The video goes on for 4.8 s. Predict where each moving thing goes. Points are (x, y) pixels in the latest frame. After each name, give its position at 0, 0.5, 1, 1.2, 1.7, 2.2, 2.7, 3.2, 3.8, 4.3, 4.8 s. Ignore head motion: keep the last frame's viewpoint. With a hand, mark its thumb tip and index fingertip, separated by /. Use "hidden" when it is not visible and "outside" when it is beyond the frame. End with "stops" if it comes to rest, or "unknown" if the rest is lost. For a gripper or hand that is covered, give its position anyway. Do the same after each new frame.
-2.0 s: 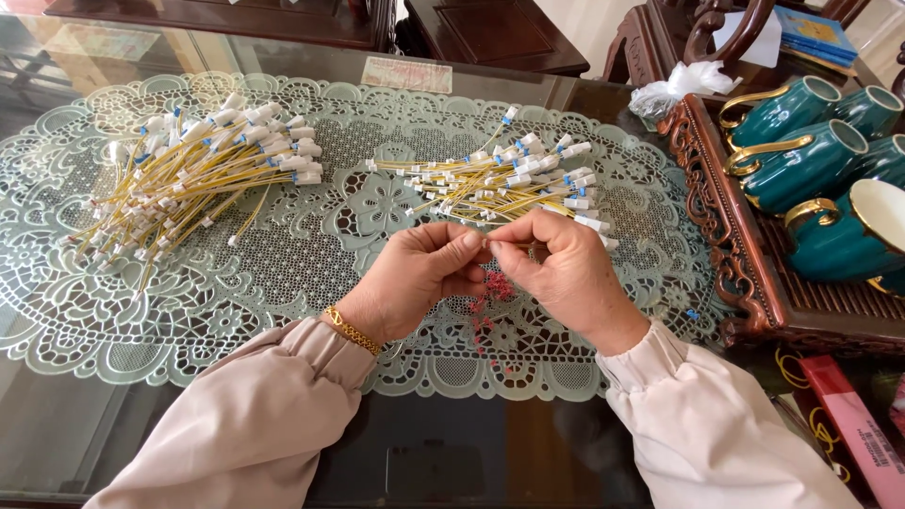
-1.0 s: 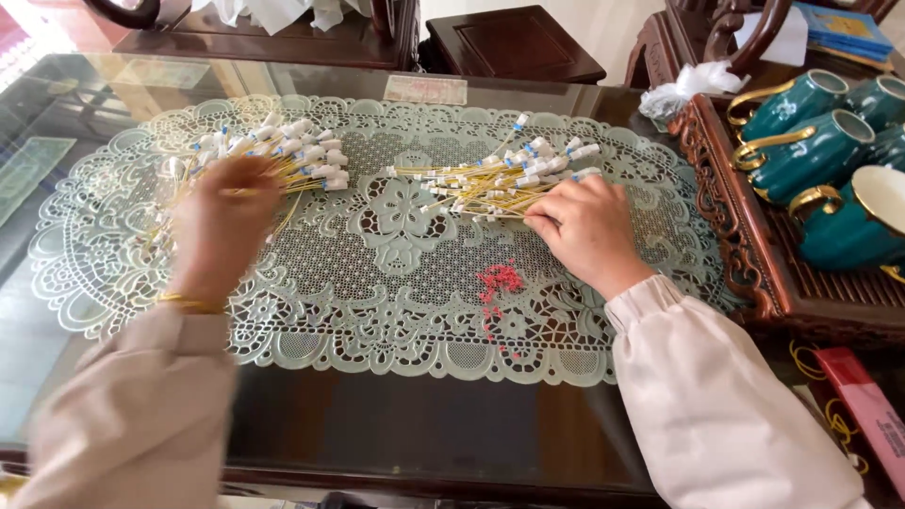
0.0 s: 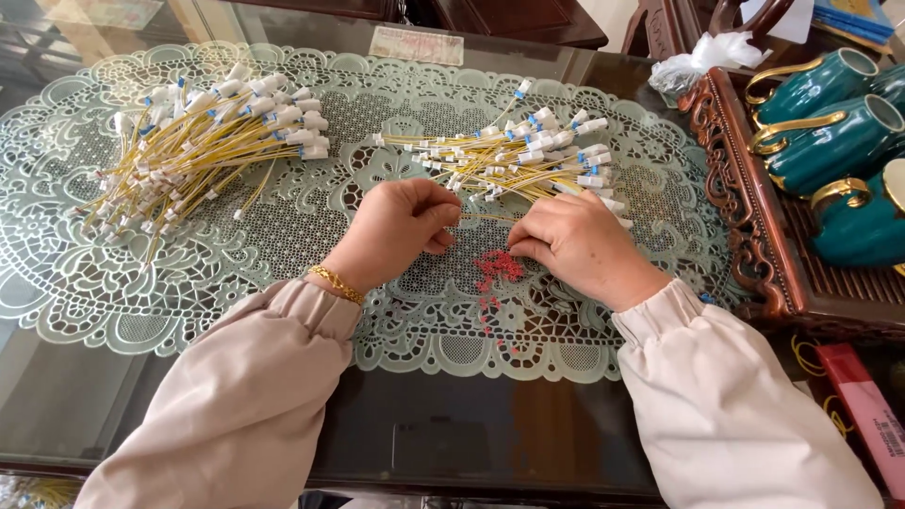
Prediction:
yellow wire with white connectors: (506, 219) (504, 208) (511, 209) (512, 208) (514, 212) (520, 213) (521, 218) (522, 224) (522, 222) (522, 222) (532, 221)
left hand: (455, 213)/(458, 209) (470, 214)/(474, 208) (491, 221)/(494, 223) (491, 216)/(497, 219) (490, 219)/(494, 223) (483, 212)/(492, 200) (482, 207)/(486, 220) (482, 212)/(486, 228) (483, 209)/(485, 223) stops
right hand: (507, 245)/(514, 242) (518, 201)/(512, 220) (504, 201)/(500, 215) (501, 202)/(494, 209) (498, 213)/(489, 211) (509, 206)/(505, 203) (504, 210)/(501, 210) (500, 219)/(493, 217) (500, 216)/(495, 216) (503, 213)/(501, 213) (511, 219)/(502, 216)

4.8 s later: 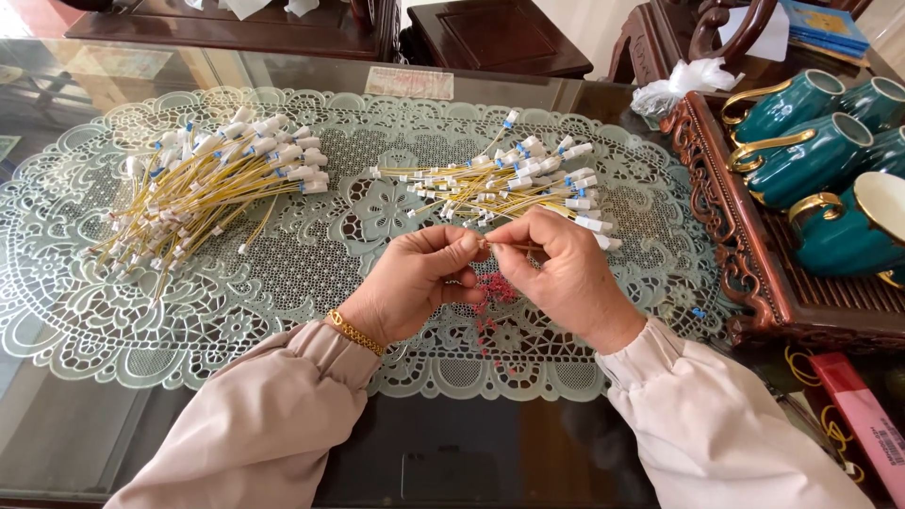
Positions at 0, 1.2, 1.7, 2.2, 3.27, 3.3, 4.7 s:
left hand: (474, 236)/(482, 247) (205, 176)/(162, 148) (433, 197)/(447, 194) (450, 233)/(458, 201) (449, 228)/(450, 218) stops
right hand: (500, 246)/(491, 243) (517, 221)/(522, 226) (529, 219)/(530, 219) (529, 228)/(525, 223) (542, 219)/(540, 220) (540, 220)/(539, 221) (505, 261)/(501, 263)

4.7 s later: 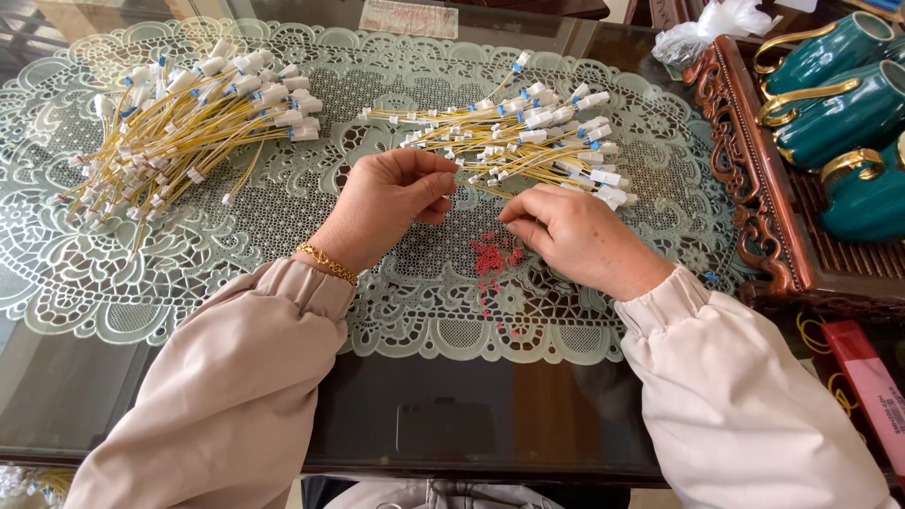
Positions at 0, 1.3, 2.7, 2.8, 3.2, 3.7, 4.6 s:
left hand: (453, 179)/(454, 174) (480, 203)/(487, 196) (488, 197)/(491, 196) (485, 196)/(485, 186) (483, 193)/(485, 205) stops
right hand: (511, 218)/(506, 220) (512, 186)/(506, 206) (506, 190)/(501, 190) (503, 195)/(500, 194) (505, 194)/(506, 195) (504, 194)/(500, 197) (503, 200)/(493, 199)

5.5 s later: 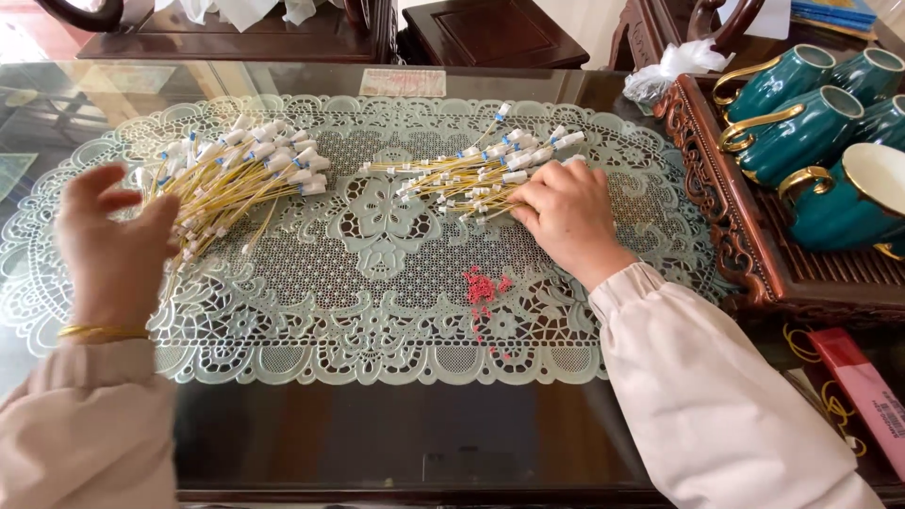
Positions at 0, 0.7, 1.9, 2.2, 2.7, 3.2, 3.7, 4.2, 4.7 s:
yellow wire with white connectors: (509, 209) (495, 215) (493, 204) (493, 204) (492, 218) (496, 221) (493, 224) (494, 225) (503, 231)
left hand: (170, 201)/(126, 173) (456, 223)/(457, 226) (453, 224)/(453, 222) (455, 227)/(454, 225) (465, 231)/(470, 224) (476, 238)/(482, 229) (473, 224)/(476, 225) (475, 234)/(480, 232) (475, 237)/(481, 233)
right hand: (510, 214)/(514, 199) (500, 210)/(499, 211) (500, 239)/(493, 240) (494, 245)/(493, 249) (494, 214)/(493, 222) (487, 216)/(484, 220) (491, 224)/(474, 222) (484, 223)/(469, 217) (481, 225)/(476, 228)

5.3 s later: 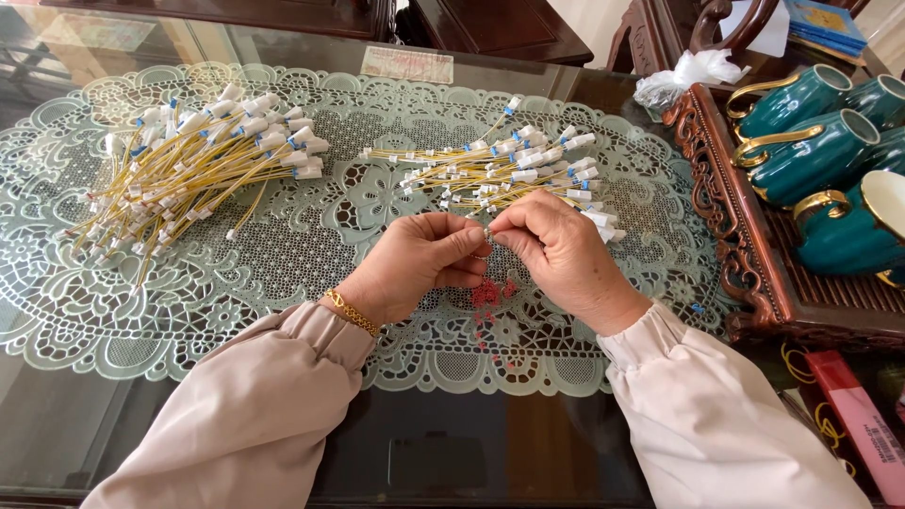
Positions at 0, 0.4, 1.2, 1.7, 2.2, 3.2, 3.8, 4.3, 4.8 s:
yellow wire with white connectors: (515, 235) (512, 237) (514, 230) (263, 174) (266, 212) stops
yellow wire with white connectors: hidden hidden hidden hidden hidden (499, 210) (513, 219) (510, 225) (507, 218)
left hand: (481, 231)/(482, 237) (476, 228)/(481, 235) (482, 227)/(484, 232) (223, 146)/(229, 156) (398, 187)/(409, 173) (474, 218)/(483, 218) (469, 223)/(478, 214) (476, 226)/(477, 227) (467, 214)/(464, 215)
right hand: (496, 229)/(496, 229) (488, 230)/(483, 231) (498, 227)/(488, 226) (536, 200)/(526, 177) (520, 199)/(518, 196) (519, 215)/(515, 211) (515, 216)/(518, 220) (514, 219)/(515, 224) (482, 257)/(483, 258)

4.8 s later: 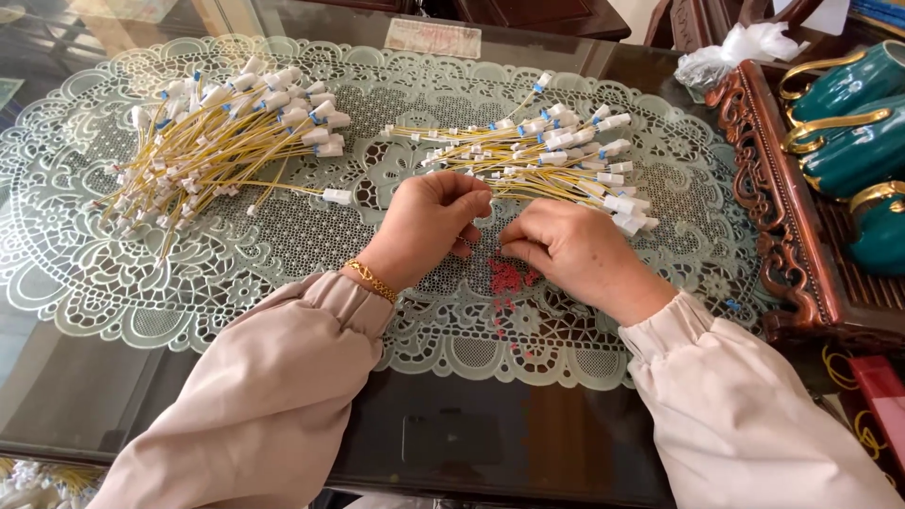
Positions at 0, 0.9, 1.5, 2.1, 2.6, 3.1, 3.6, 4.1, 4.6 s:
left hand: (490, 196)/(487, 197) (490, 200)/(488, 202) (504, 212)/(506, 203) (512, 214)/(517, 207) (516, 210)/(519, 209) (512, 203)/(516, 203) (509, 200)/(519, 209) (506, 210)/(513, 210) (512, 203)/(516, 213)
right hand: (504, 241)/(505, 241) (498, 243)/(504, 241) (529, 196)/(527, 205) (523, 197)/(523, 197) (525, 198)/(520, 195) (526, 197)/(518, 195) (521, 195)/(512, 186) (525, 201)/(514, 198) (535, 195)/(519, 203)

